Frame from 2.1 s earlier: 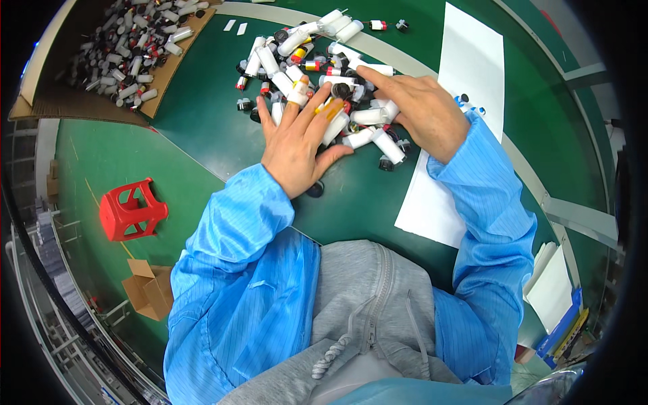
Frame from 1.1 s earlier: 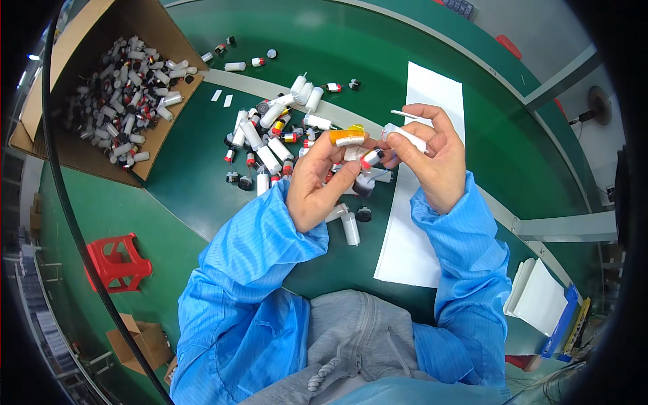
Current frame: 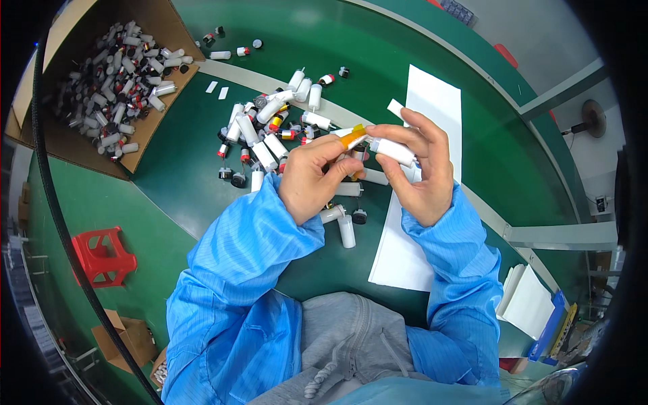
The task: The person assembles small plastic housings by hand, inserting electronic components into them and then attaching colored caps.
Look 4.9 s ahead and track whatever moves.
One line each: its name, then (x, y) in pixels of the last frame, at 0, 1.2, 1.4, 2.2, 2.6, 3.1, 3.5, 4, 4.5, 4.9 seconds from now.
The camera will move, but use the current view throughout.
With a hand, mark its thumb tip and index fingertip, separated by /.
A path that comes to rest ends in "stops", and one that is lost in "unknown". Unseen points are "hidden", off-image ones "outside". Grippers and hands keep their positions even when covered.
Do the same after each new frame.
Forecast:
pile of white housings with wired parts: (275, 132) (275, 132) (275, 132) (275, 132) (275, 132) (304, 159) (304, 171) (300, 147) stops
white housing with wired cap: (394, 152) (392, 149) (391, 151) (342, 115) (390, 146) (395, 111) (375, 63) stops
white housing with wired cap: hidden hidden hidden hidden hidden hidden hidden (351, 164) (406, 159) (424, 142)
small white adhesive strip: (396, 108) (394, 114) (389, 115) (357, 162) hidden hidden hidden hidden hidden hidden
left hand: (358, 164)/(362, 156) (364, 163)/(366, 152) (358, 174)/(351, 172) (359, 169)/(363, 143) (370, 186)/(386, 176) (351, 150)/(351, 104) (295, 105)/(297, 77) (335, 151)/(348, 134) (394, 164)/(398, 113) (378, 175)/(371, 150)
right hand: (386, 157)/(405, 111) (385, 150)/(397, 112) (383, 153)/(392, 116) (363, 164)/(363, 136) (374, 182)/(362, 143) (388, 144)/(385, 124) (391, 126)/(386, 101) (369, 181)/(364, 136) (376, 188)/(375, 154) (402, 161)/(406, 133)

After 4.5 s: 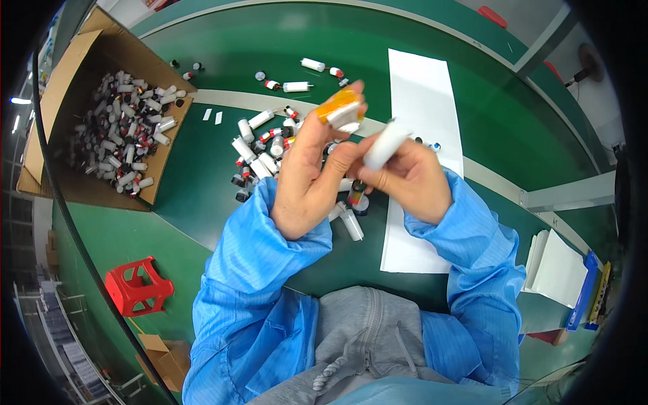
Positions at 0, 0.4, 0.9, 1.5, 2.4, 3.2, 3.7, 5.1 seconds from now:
white housing with wired cap: (385, 145) (404, 123) (396, 142) (381, 138) (375, 142) (370, 135) hidden (351, 123)
left hand: (364, 152)/(359, 103) (366, 165)/(356, 142) (360, 159)/(354, 145) (370, 175)/(387, 166) (375, 178)/(384, 162) (380, 179)/(385, 159) unknown
right hand: (360, 178)/(354, 146) (382, 147)/(381, 119) (373, 156)/(380, 133) (408, 155)/(409, 126) (424, 169)/(421, 149) (428, 170)/(424, 148) (430, 170)/(428, 150) (400, 153)/(393, 156)

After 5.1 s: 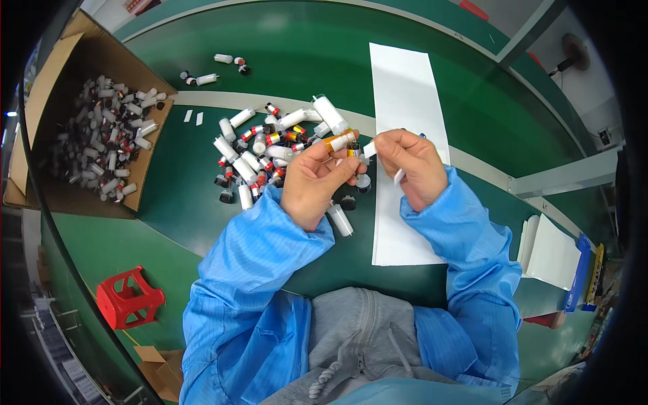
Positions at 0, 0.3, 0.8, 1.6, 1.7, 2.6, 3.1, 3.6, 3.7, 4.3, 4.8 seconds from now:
white housing with wired cap: (330, 114) (328, 115) (353, 193) (352, 63) (334, 69) (278, 60) stops
white housing with wired cap: hidden hidden hidden hidden (332, 152) (369, 124) (374, 120) (312, 106) (310, 106) (338, 165) (344, 83)
small white adhesive strip: (370, 149) (356, 154) hidden hidden hidden hidden hidden hidden hidden hidden hidden
small white adhesive strip: (399, 176) (383, 189) (403, 214) hidden hidden (337, 103) (338, 112) (348, 123) (338, 135) hidden hidden
left hand: (355, 161)/(354, 135) (354, 164)/(353, 137) (365, 208)/(378, 191) (325, 163)/(330, 141) (327, 161)/(329, 140) (346, 153)/(328, 136) (329, 143)/(335, 129) (340, 150)/(340, 126) (340, 150)/(335, 124) (347, 170)/(347, 146) (318, 161)/(318, 136)
right hand: (382, 143)/(375, 146) (364, 159)/(359, 153) (370, 209)/(364, 191) (350, 87)/(359, 63) (346, 95)/(365, 51) (351, 141)/(359, 76) (361, 134)/(363, 72) (367, 117)/(375, 94) (353, 130)/(360, 113) (349, 167)/(339, 128) (365, 106)/(365, 80)

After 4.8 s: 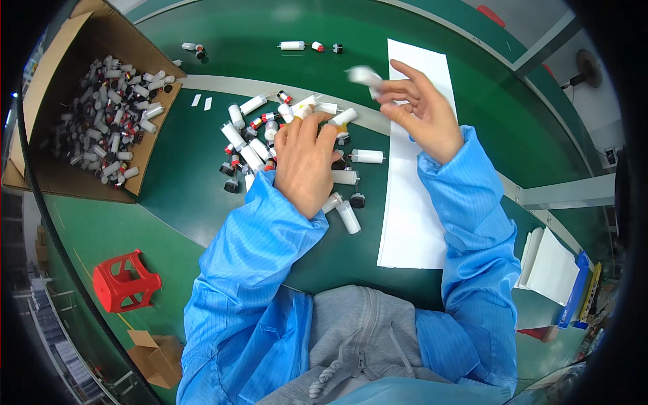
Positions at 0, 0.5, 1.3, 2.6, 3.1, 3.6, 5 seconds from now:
white housing with wired cap: (366, 78) (283, 48) stops
white housing with wired cap: hidden (385, 120) (365, 127) (372, 115) (354, 105) (359, 105) (415, 191)
small white adhesive strip: hidden hidden hidden hidden (382, 174) (381, 154) hidden
left hand: (331, 156)/(334, 130) (352, 151)/(352, 130) (340, 134)/(348, 122) (352, 148)/(367, 137) (353, 148)/(364, 131) (355, 150)/(365, 135) (374, 188)/(390, 171)
right hand: (385, 103)/(387, 77) (374, 127)/(365, 113) (368, 143)/(360, 128) (406, 177)/(399, 152) (398, 187)/(390, 166) (390, 149)/(384, 133) (383, 178)/(377, 152)

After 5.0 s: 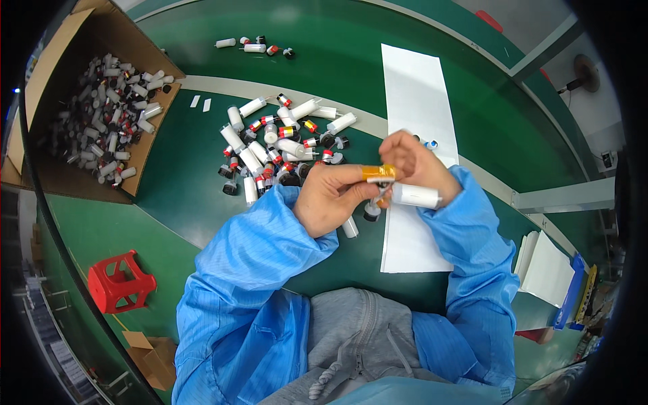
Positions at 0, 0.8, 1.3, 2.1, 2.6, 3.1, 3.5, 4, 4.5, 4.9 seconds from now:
white housing with wired cap: (415, 195) (245, 55) stops
white housing with wired cap: (341, 123) (344, 126) (377, 136) (399, 133) (395, 143) (390, 145) (392, 147) (374, 122) (361, 111) (381, 125)
left hand: (374, 192)/(389, 176) (319, 143)/(315, 127) (361, 164)/(345, 139) (345, 159)/(354, 145) (355, 159)/(356, 141) (350, 151)/(364, 137) (348, 147)/(365, 138) (363, 164)/(376, 152) (360, 164)/(359, 138) (359, 165)/(364, 153)
right hand: (382, 182)/(376, 156) (355, 130)/(348, 111) (379, 142)/(383, 126) (402, 124)/(410, 129) (412, 127)/(409, 138) (397, 138)/(398, 135) (398, 146)/(397, 135) (397, 133)/(399, 104) (376, 154)/(381, 138) (372, 158)/(387, 138)

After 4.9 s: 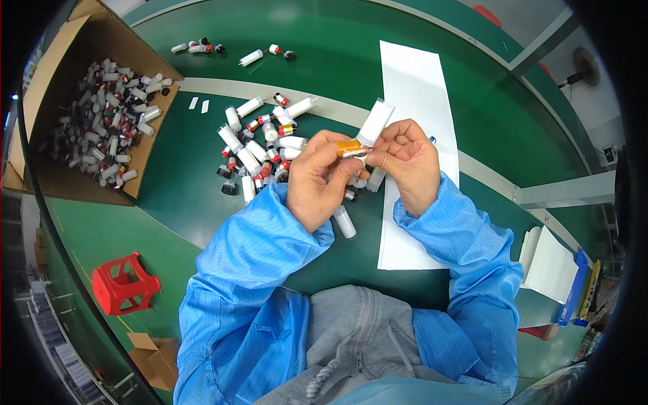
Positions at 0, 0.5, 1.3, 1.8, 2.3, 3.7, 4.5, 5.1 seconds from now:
white housing with wired cap: (376, 122) (394, 143) (320, 51) stops
white housing with wired cap: hidden hidden (400, 152) (388, 180) (378, 149) (371, 139) (360, 124) (393, 160)
left hand: (356, 163)/(361, 150) (363, 165)/(356, 138) (374, 181)/(377, 160) (361, 174)/(351, 156) (367, 186)/(379, 174) (372, 184)/(379, 164) (372, 178)/(375, 148) (378, 192)/(379, 173)
right hand: (369, 155)/(383, 134) (380, 171)/(370, 143) (397, 154)/(388, 149) (376, 181)/(376, 175) (394, 160)/(394, 145) (419, 178)/(414, 158) (391, 167)/(381, 167) (400, 185)/(391, 142)

